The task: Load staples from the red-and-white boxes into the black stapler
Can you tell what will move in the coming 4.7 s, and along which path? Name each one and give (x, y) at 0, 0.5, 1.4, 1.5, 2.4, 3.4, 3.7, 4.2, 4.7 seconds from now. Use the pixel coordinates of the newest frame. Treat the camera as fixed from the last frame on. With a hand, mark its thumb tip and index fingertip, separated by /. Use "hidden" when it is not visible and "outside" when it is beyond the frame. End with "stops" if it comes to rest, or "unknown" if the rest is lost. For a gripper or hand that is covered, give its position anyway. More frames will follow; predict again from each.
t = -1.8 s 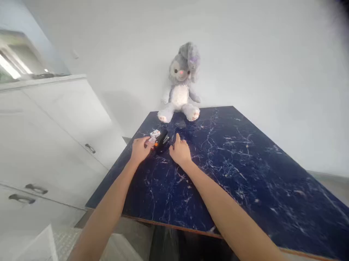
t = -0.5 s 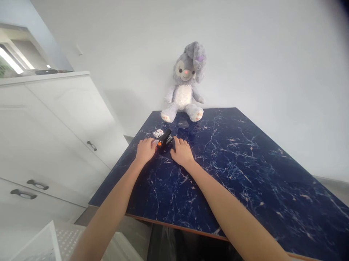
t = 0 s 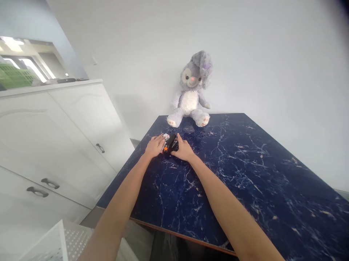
black stapler with orange button: (171, 144) (172, 152) (214, 155) (215, 156) (207, 154) (211, 153) stops
red-and-white staple box: hidden hidden hidden hidden (200, 174) (212, 162) (202, 156) (203, 158) (204, 177)
red-and-white staple box: hidden hidden (223, 188) (227, 186) (220, 185) (217, 181) (217, 181) (214, 180) hidden
open-ended red-and-white staple box: (165, 138) (165, 146) (221, 177) (225, 175) (217, 171) (220, 171) stops
left hand: (164, 141)/(166, 138) (167, 147)/(167, 144) (217, 187)/(222, 177) (219, 178)/(223, 173) (196, 158)/(198, 150) (204, 161)/(207, 156) (194, 152)/(194, 152) (191, 151)/(194, 152) (190, 151)/(193, 151)
right hand: (173, 153)/(178, 134) (174, 158)/(176, 145) (215, 161)/(214, 156) (217, 161)/(213, 152) (210, 179)/(207, 167) (213, 169)/(207, 159) (212, 164)/(209, 155) (209, 187)/(210, 174) (214, 170)/(213, 171)

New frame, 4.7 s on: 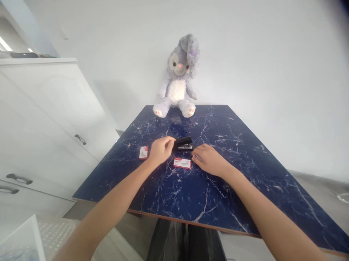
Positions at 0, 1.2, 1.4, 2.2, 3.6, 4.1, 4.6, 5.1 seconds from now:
red-and-white staple box: (143, 152) (186, 147) (184, 146) (174, 141) (180, 141) (183, 143) stops
left hand: (172, 139)/(175, 140) (184, 148)/(180, 146) (180, 143)/(179, 141) (170, 136)/(169, 139) (172, 138)/(174, 139) (178, 141)/(179, 142) (176, 139)/(176, 141) (177, 141)/(176, 144)
right hand: (194, 156)/(193, 157) (191, 149)/(188, 144) (186, 157)/(185, 144) (187, 155)/(187, 143) (192, 150)/(193, 140) (194, 149)/(191, 150) stops

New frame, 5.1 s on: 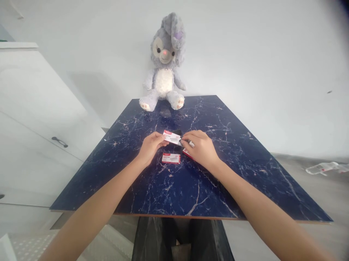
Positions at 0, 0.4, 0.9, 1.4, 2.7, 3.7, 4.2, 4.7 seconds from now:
red-and-white staple box: (172, 138) (169, 135) (166, 133) (168, 135) (176, 141) (178, 149) (178, 144) (178, 148)
left hand: (165, 136)/(164, 139) (160, 132)/(159, 136) (159, 131)/(159, 135) (163, 135)/(161, 137) (174, 145)/(177, 138) (181, 158)/(179, 136) (179, 154)/(177, 143) (182, 159)/(183, 148)
right hand: (184, 141)/(181, 142) (185, 141)/(184, 143) (184, 139)/(183, 135) (187, 137)/(184, 135) (191, 131)/(188, 130) (186, 135)/(185, 135) (189, 133)/(188, 133) (188, 139)/(186, 142)

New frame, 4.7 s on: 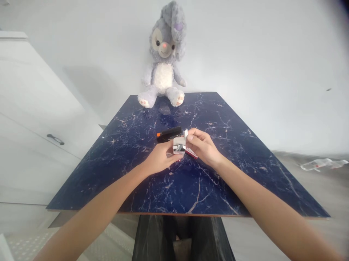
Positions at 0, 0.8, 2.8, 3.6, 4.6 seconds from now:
red-and-white staple box: (179, 146) (177, 140) (161, 154) (154, 153) (154, 153)
left hand: (182, 156)/(184, 146) (179, 147)/(177, 141) (166, 136)/(164, 143) (160, 135)/(161, 129) (159, 137)/(161, 130)

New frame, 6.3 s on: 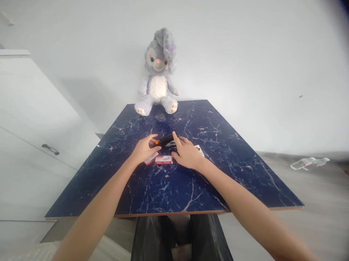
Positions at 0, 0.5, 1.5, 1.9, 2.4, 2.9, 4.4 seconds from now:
red-and-white staple box: (151, 158) (146, 161) (136, 168) (150, 144) hidden hidden hidden
red-and-white staple box: (164, 160) (163, 163) (162, 151) (162, 151) hidden hidden hidden
red-and-white staple box: hidden hidden (181, 137) (179, 138) (166, 138) (162, 148) (162, 151)
open-ended red-and-white staple box: (200, 151) (200, 151) (200, 151) (200, 151) (200, 151) (194, 160) (157, 143)
left hand: (160, 147)/(159, 136) (162, 155)/(166, 142) (147, 163)/(150, 147) (154, 145)/(154, 137) (164, 160)/(152, 130) (163, 160)/(158, 134) (162, 156)/(163, 141)
right hand: (176, 149)/(174, 132) (177, 153)/(179, 152) (178, 143)/(182, 137) (176, 144)/(179, 139) (164, 147)/(164, 140) (195, 159)/(189, 142) (170, 141)/(171, 138)

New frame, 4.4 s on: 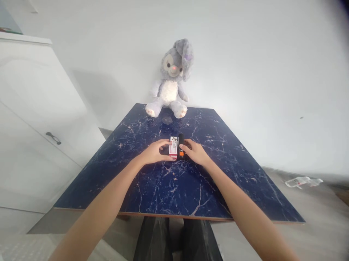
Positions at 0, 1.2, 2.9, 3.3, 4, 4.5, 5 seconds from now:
black stapler with orange button: (181, 146) (239, 137) (238, 136) (235, 135) (206, 136) (167, 131) (152, 135)
red-and-white staple box: (173, 153) (231, 145) (226, 144) (224, 143) (197, 146) (156, 142) hidden
open-ended red-and-white staple box: (173, 145) (231, 140) (227, 139) (226, 138) (199, 140) (159, 136) (148, 132)
left hand: (173, 158)/(174, 143) (232, 150)/(228, 134) (160, 141)/(161, 143) (162, 140)/(162, 141) (165, 132)/(163, 127) (144, 130)/(147, 130) (143, 133)/(143, 130)
right hand: (181, 145)/(181, 142) (239, 137)/(236, 138) (232, 139)/(237, 137) (235, 138)/(238, 137) (206, 138)/(206, 136) (163, 133)/(166, 133) (155, 142)/(153, 141)

